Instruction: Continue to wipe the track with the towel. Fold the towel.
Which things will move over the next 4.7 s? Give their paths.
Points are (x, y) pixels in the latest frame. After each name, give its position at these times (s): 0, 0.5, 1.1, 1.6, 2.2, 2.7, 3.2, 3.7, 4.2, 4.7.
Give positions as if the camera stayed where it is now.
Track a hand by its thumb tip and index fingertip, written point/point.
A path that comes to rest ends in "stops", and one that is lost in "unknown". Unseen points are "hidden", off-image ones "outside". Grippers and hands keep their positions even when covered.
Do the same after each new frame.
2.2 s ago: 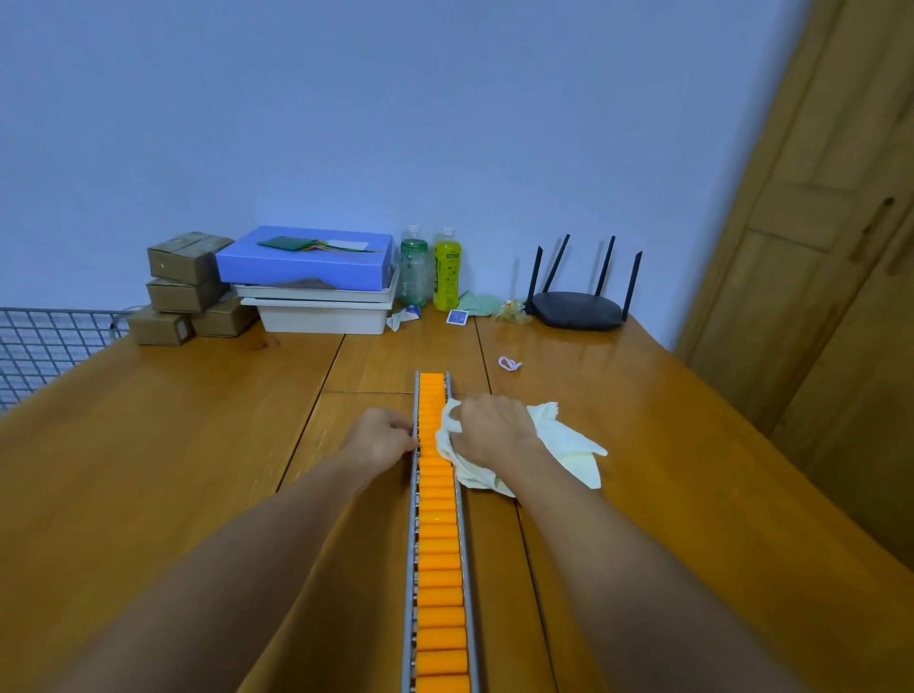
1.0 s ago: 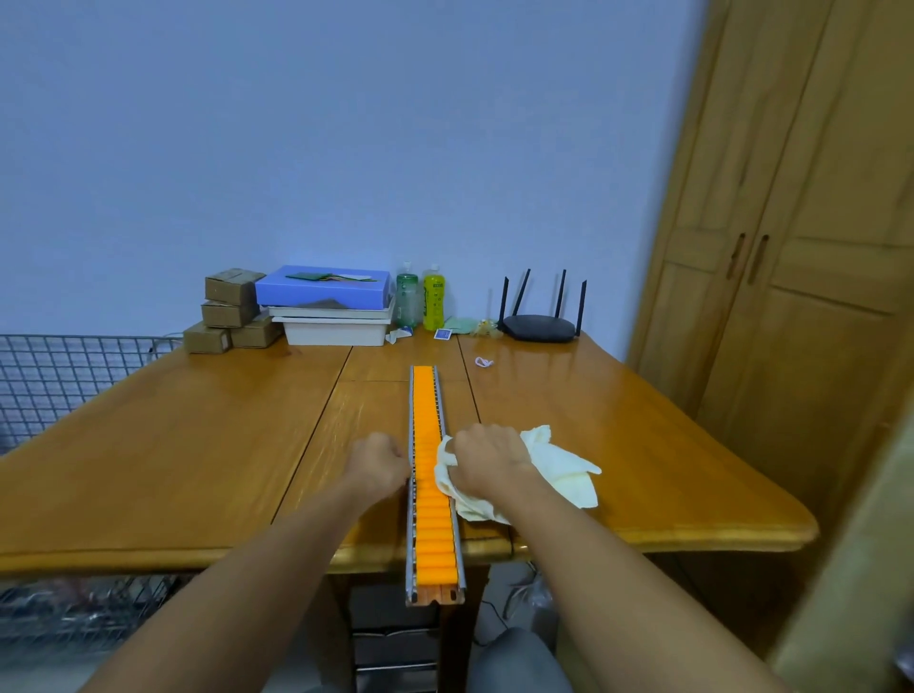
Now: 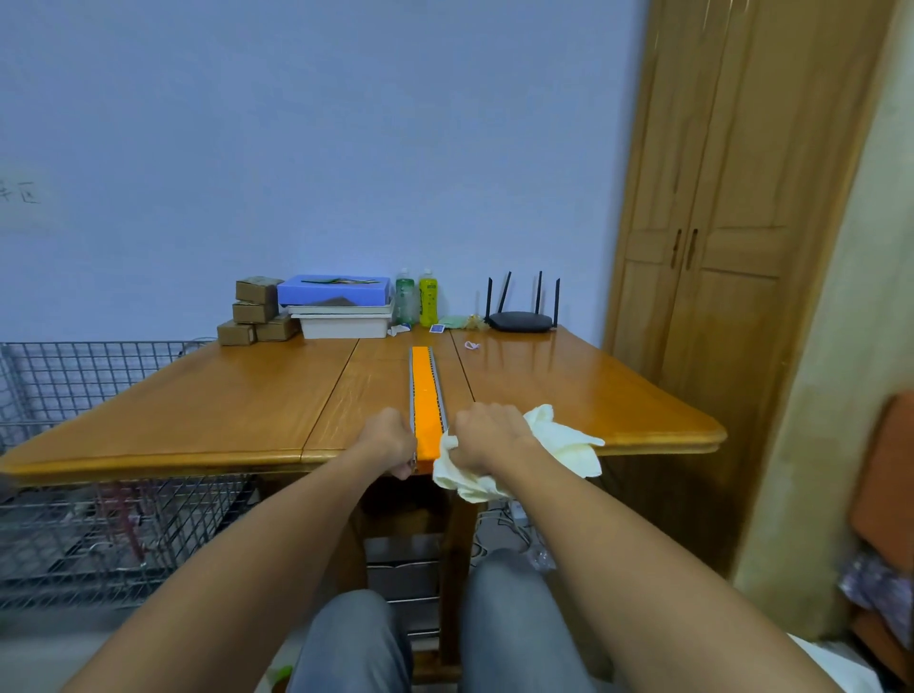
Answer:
cream-white towel: (528, 450) (522, 435) (430, 340) (407, 316) (383, 331) (386, 370) (391, 379) (390, 382) (384, 393) (380, 407)
left hand: (405, 438)/(406, 443) (417, 411)/(414, 429) (436, 267)/(443, 292) (411, 271)/(414, 266) (394, 291)/(389, 281) (399, 332)/(390, 326) (406, 345)/(401, 339) (405, 350)/(406, 343) (405, 359)/(401, 358) (405, 370)/(402, 365)
right hand: (458, 439)/(461, 433) (473, 401)/(484, 404) (424, 293)/(419, 317) (419, 247)/(389, 279) (449, 274)/(439, 296) (452, 315)/(442, 336) (448, 331)/(444, 346) (443, 359)/(435, 365) (448, 363)/(440, 369) (451, 367)/(443, 375)

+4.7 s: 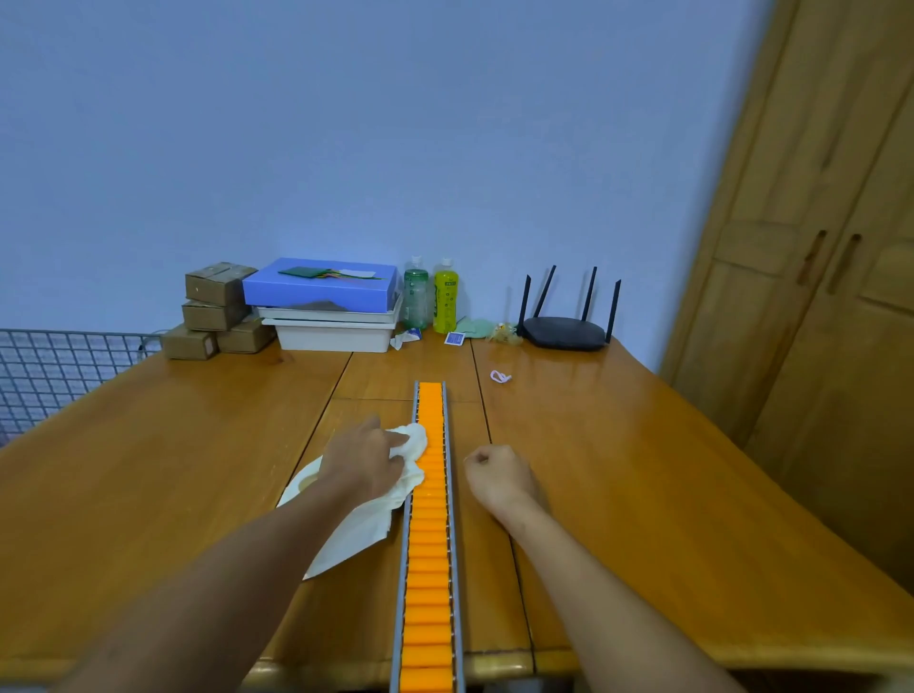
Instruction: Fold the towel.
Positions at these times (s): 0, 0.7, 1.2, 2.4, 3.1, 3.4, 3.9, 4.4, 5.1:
cream-white towel: (361, 506) (337, 581) (303, 678) outside outside (287, 665) (388, 598) (461, 498) (480, 479)
left hand: (403, 447)/(400, 432) (394, 511)/(395, 489) (387, 592)/(399, 546) outside (356, 610)/(386, 601) (349, 527)/(357, 537) (371, 417)/(401, 427) (393, 407)/(419, 408) (375, 362)/(413, 367)
right hand: (473, 455)/(460, 466) (485, 506)/(472, 526) (482, 556)/(470, 591) (537, 633)/(529, 678) (415, 650)/(443, 545) (391, 597)/(414, 510) (439, 468)/(465, 440) (539, 395)/(559, 432) (614, 401)/(585, 427)

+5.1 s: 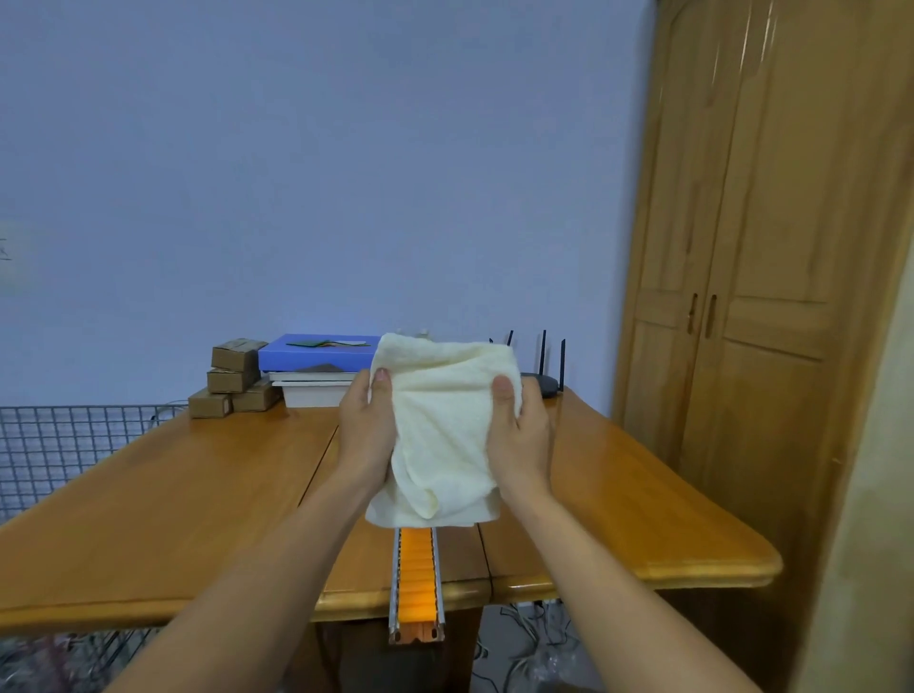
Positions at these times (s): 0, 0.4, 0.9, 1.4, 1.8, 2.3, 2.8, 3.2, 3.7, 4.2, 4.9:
cream-white towel: (441, 429) (440, 431) (433, 438) (443, 443) (486, 429) (445, 407) (433, 412) (430, 415) (434, 417) (440, 422) (492, 460)
left hand: (380, 368)/(402, 371) (379, 371)/(400, 371) (376, 379)/(393, 379) (395, 394)/(404, 403) (443, 384)/(460, 395) (424, 336)/(434, 350) (391, 325)/(406, 358) (359, 335)/(380, 373) (374, 343)/(393, 366) (370, 353)/(394, 359) (430, 398)/(452, 405)
right hand: (505, 375)/(496, 395) (502, 377)/(493, 399) (493, 381)/(483, 401) (499, 376)/(491, 398) (510, 365)/(507, 391) (477, 373)/(476, 365) (477, 353)/(468, 361) (479, 356)/(473, 360) (488, 358)/(482, 363) (491, 365)/(488, 369) (537, 397)/(533, 407)

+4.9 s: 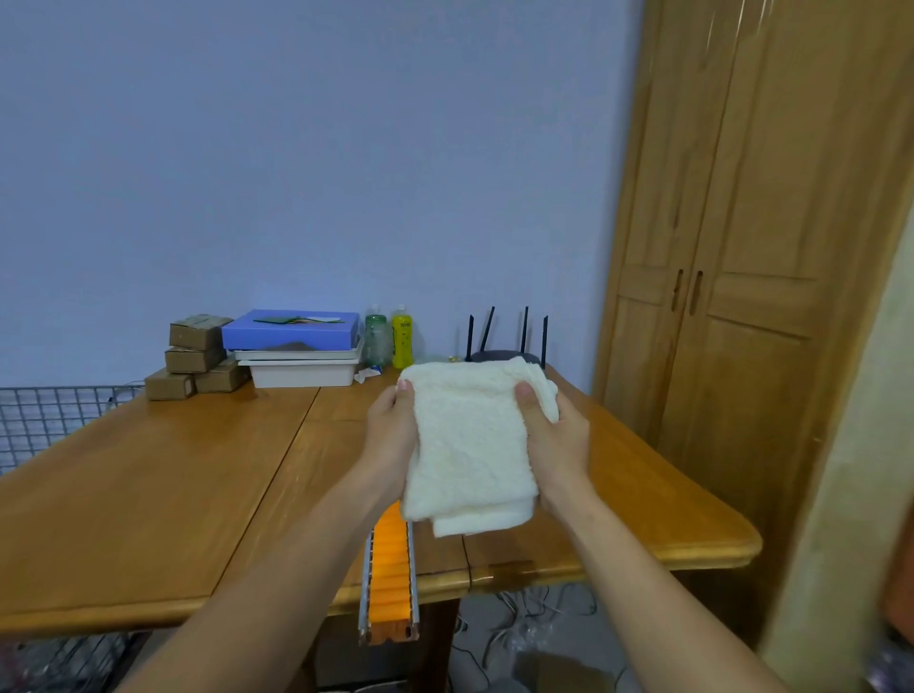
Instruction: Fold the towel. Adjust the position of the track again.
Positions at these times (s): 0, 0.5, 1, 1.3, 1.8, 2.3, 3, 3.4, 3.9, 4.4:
cream-white towel: (471, 444) (496, 469) (506, 516) (506, 521) stops
left hand: (404, 380)/(428, 388) (448, 416)/(448, 427) (454, 470)/(449, 461) (446, 468)/(445, 469) (374, 435)/(391, 412) (372, 415)/(389, 391) (374, 421)/(392, 400) (371, 433)/(393, 410) (368, 453)/(393, 425) (367, 474)/(395, 444)
right hand: (521, 379)/(516, 389) (540, 412)/(536, 421) (536, 454)/(557, 460) (530, 468)/(563, 465) (458, 429)/(445, 413) (429, 423)/(419, 413) (437, 429)/(426, 417) (438, 435)/(429, 424) (436, 445)/(428, 436) (441, 462)/(433, 451)

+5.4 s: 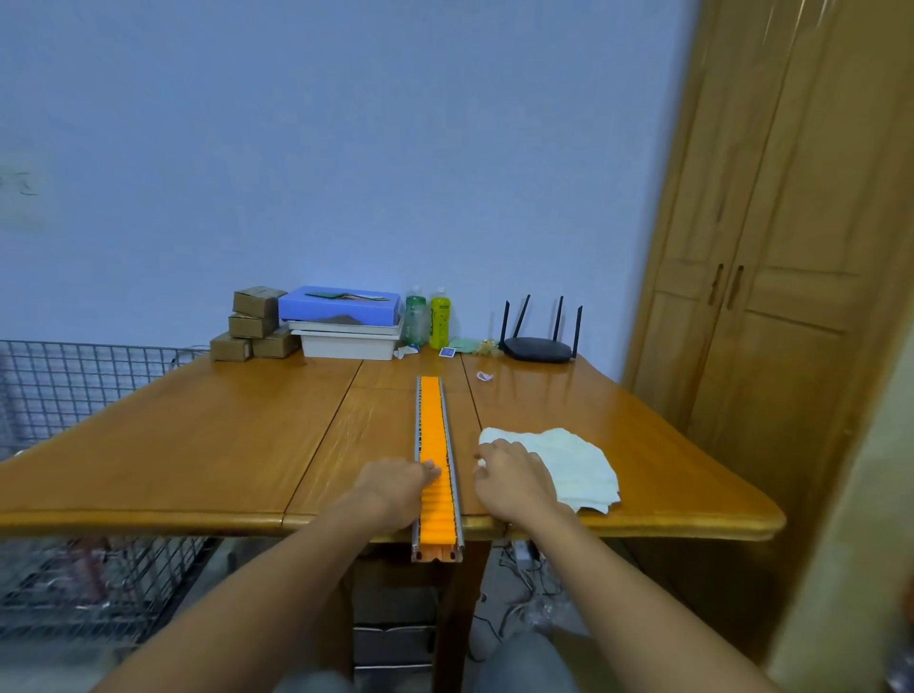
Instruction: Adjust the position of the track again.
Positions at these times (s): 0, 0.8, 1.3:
left hand: (410, 490)/(439, 459) (398, 578)/(448, 530) (388, 558)/(433, 514)
right hand: (478, 461)/(477, 447) (496, 521)/(496, 500) (495, 500)/(498, 483)

